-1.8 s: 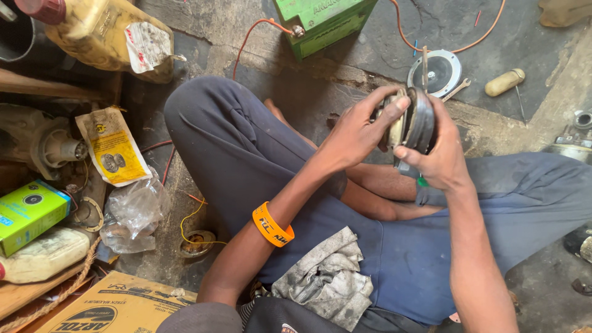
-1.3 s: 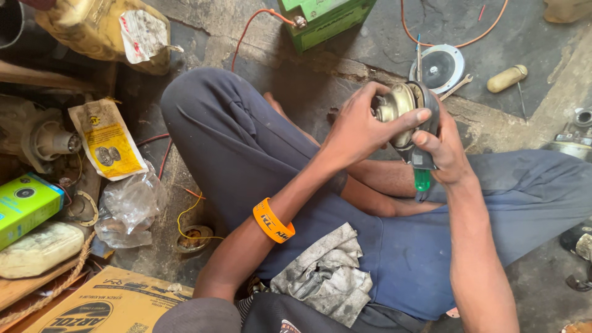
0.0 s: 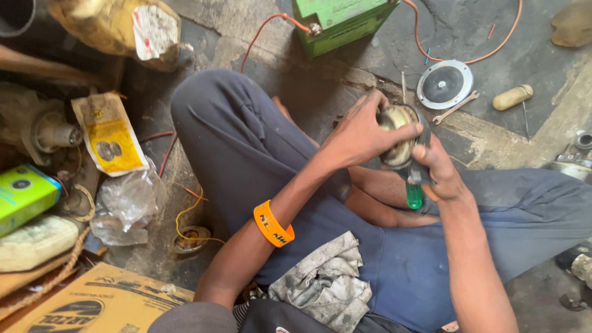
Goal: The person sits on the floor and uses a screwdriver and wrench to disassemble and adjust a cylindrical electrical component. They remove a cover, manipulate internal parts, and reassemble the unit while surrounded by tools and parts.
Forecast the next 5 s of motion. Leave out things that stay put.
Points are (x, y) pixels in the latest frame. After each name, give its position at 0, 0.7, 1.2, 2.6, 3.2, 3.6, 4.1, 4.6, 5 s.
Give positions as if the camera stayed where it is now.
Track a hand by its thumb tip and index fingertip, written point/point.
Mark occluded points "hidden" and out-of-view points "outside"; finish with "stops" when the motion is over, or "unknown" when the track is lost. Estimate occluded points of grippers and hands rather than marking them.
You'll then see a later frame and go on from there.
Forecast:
black and brass vehicle horn: (401, 135) (407, 142) (410, 145) (398, 112) (389, 115) (383, 116) (381, 109) (353, 86) (388, 106)
green-handled screwdriver with yellow shaft: (411, 153) (434, 127) (428, 136) (466, 130) (452, 131) (447, 125) (408, 157) stops
left hand: (421, 132)/(385, 112) (408, 144)/(402, 114) (409, 167)/(395, 119) (383, 97)/(390, 103) (397, 114)/(380, 106) (377, 86)/(390, 98) (371, 89)/(372, 96) (338, 73)/(339, 72) (386, 100)/(374, 94)
right hand: (420, 146)/(395, 123) (412, 156)/(408, 114) (443, 124)/(401, 126) (469, 148)/(452, 104) (455, 144)/(445, 111) (440, 141)/(446, 108) (422, 168)/(405, 151) (434, 137)/(431, 127) (449, 108)/(465, 97)

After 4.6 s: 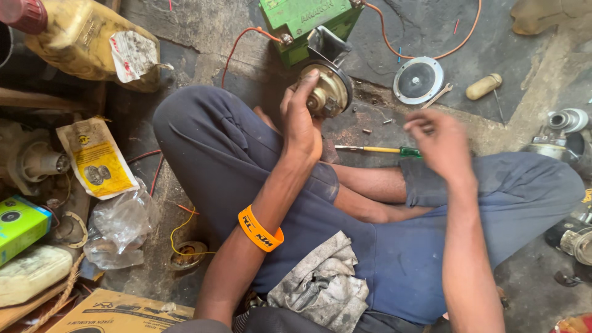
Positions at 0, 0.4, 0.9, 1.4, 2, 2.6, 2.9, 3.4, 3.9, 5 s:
black and brass vehicle horn: (327, 86) (363, 102) (374, 128) (387, 178) (394, 177) (396, 179) stops
small silver wrench: (436, 98) (436, 98) (447, 112) (436, 180) (428, 199) (417, 209) (414, 206) (418, 200) (419, 195) (419, 192)
left hand: (310, 75)/(313, 74) (361, 96)/(349, 91) (387, 122)/(364, 114) (400, 175)/(377, 157) (397, 204)/(379, 155) (397, 186)/(385, 152) (398, 208)/(389, 148) (404, 192)/(388, 152) stops
right hand: (413, 127)/(409, 118) (425, 98)/(439, 85) (441, 114)/(448, 108) (431, 176)/(443, 161) (435, 208)/(432, 199) (420, 222)/(419, 207) (415, 215)/(414, 203) (419, 205)/(417, 193) (421, 199)/(419, 189) (422, 197)/(419, 189)

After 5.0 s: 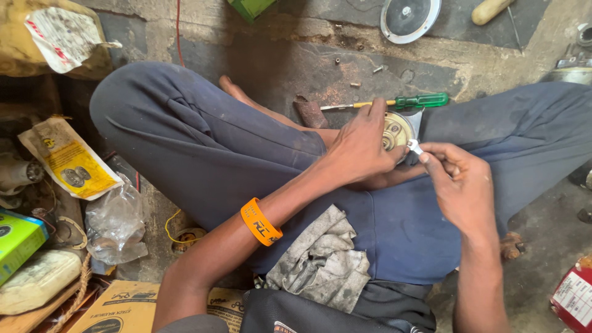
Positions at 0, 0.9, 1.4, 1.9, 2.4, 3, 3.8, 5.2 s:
black and brass vehicle horn: (397, 136) (400, 118) (392, 137) (401, 128) (397, 134) (406, 126) (397, 140) (404, 138)
small silver wrench: (420, 153) (422, 141) (423, 135) (421, 151) (458, 154) (452, 144) (442, 142) (430, 152)
left hand: (403, 148)/(381, 112) (414, 128)/(385, 71) (413, 126)/(386, 99) (417, 120)/(382, 100) (409, 128)/(381, 104) (414, 134)/(392, 79) (405, 133)/(394, 100) (401, 169)/(387, 112)
right hand: (424, 158)/(421, 148) (435, 127)/(430, 131) (421, 133)/(423, 118) (418, 150)/(415, 142) (451, 160)/(449, 145) (448, 145)/(444, 138) (426, 146)/(426, 137) (421, 156)/(417, 143)

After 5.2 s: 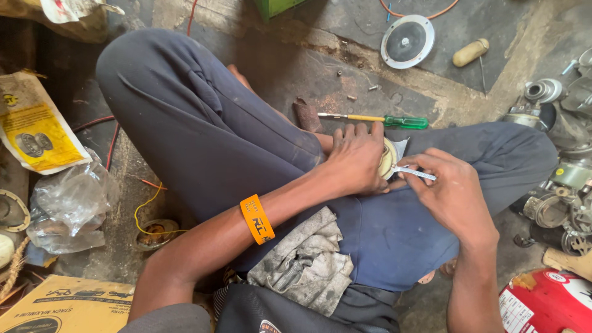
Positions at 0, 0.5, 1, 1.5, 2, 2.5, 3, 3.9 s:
black and brass vehicle horn: (388, 158) (394, 158) (400, 161) (406, 178) (406, 186) (406, 175) (406, 186) (407, 189)
small silver wrench: (413, 172) (410, 175) (419, 179) (423, 183) (420, 190) (452, 176) (457, 195) (426, 187)
left hand: (382, 186)/(374, 132) (379, 176)/(380, 136) (399, 187)/(386, 137) (406, 206)/(397, 153) (406, 216)/(393, 160) (406, 204)/(391, 150) (406, 210)/(397, 160) (400, 211)/(410, 170)
right hand: (405, 175)/(402, 163) (401, 176)/(401, 163) (411, 181)/(407, 167) (433, 197)/(426, 183) (433, 202)/(425, 188) (449, 185)/(445, 170) (446, 200)/(443, 188) (424, 190)/(415, 187)

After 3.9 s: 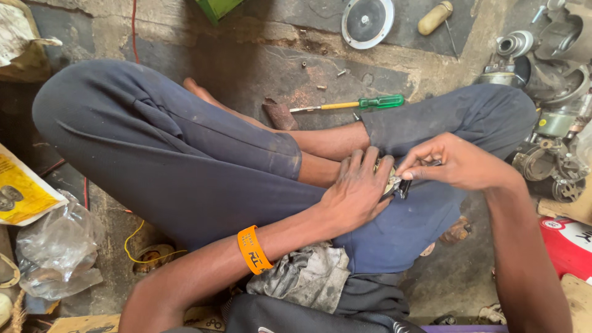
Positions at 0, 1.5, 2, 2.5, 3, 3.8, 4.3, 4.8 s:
black and brass vehicle horn: (390, 179) (389, 168) (393, 171) (388, 170) (387, 165) (359, 135) (357, 130) (362, 138)
green-handled screwdriver with yellow shaft: (348, 105) (348, 105) (348, 105) (348, 105) (348, 105) (394, 73) (424, 177) (411, 190)
small silver wrench: (410, 172) (440, 163) (425, 168) (416, 168) (412, 156) (364, 80) (362, 85) (373, 95)
left hand: (387, 201)/(390, 159) (395, 184)/(401, 158) (392, 187)/(387, 152) (391, 186)/(391, 153) (391, 183)/(389, 157) (363, 131)/(353, 114) (357, 133)/(350, 116) (363, 140)/(356, 120)
right hand: (408, 176)/(399, 173) (427, 163)/(425, 153) (414, 166)/(410, 159) (404, 178)/(404, 163) (407, 163)/(408, 151) (428, 83)/(427, 67) (450, 207)/(451, 188) (443, 208)/(411, 212)

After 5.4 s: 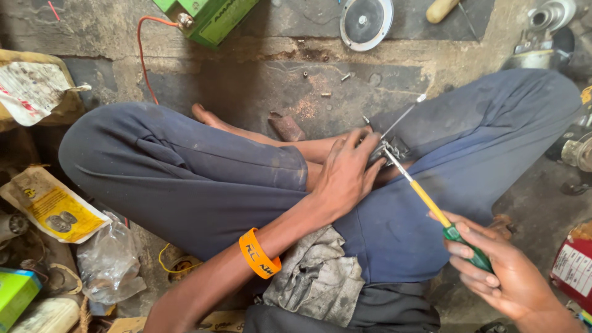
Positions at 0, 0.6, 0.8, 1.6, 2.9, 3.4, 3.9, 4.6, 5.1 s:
black and brass vehicle horn: (384, 153) (381, 156) (382, 152) (406, 169) (382, 164) (383, 159) (396, 161) (424, 159) (421, 150)
green-handled screwdriver with yellow shaft: (437, 212) (443, 190) (453, 183) (511, 156) (434, 163) (434, 160) (473, 179) (496, 135) (483, 131)
small silver wrench: (403, 116) (380, 119) (373, 113) (376, 129) (351, 145) (354, 140) (372, 133) (393, 121) (402, 106)
left hand: (381, 162)/(379, 138) (378, 159)/(372, 135) (375, 157)/(368, 134) (402, 162)/(385, 140) (383, 158)/(375, 151) (383, 153)/(375, 145) (398, 165)/(385, 151) (430, 155)/(414, 142) (424, 148)/(412, 135)
right hand: (465, 226)/(432, 215) (459, 220)/(456, 196) (467, 207)/(462, 179) outside/(577, 167) (521, 168)/(511, 186) (520, 157)/(511, 177) (578, 193)/(558, 211) outside/(588, 171) outside/(583, 183)

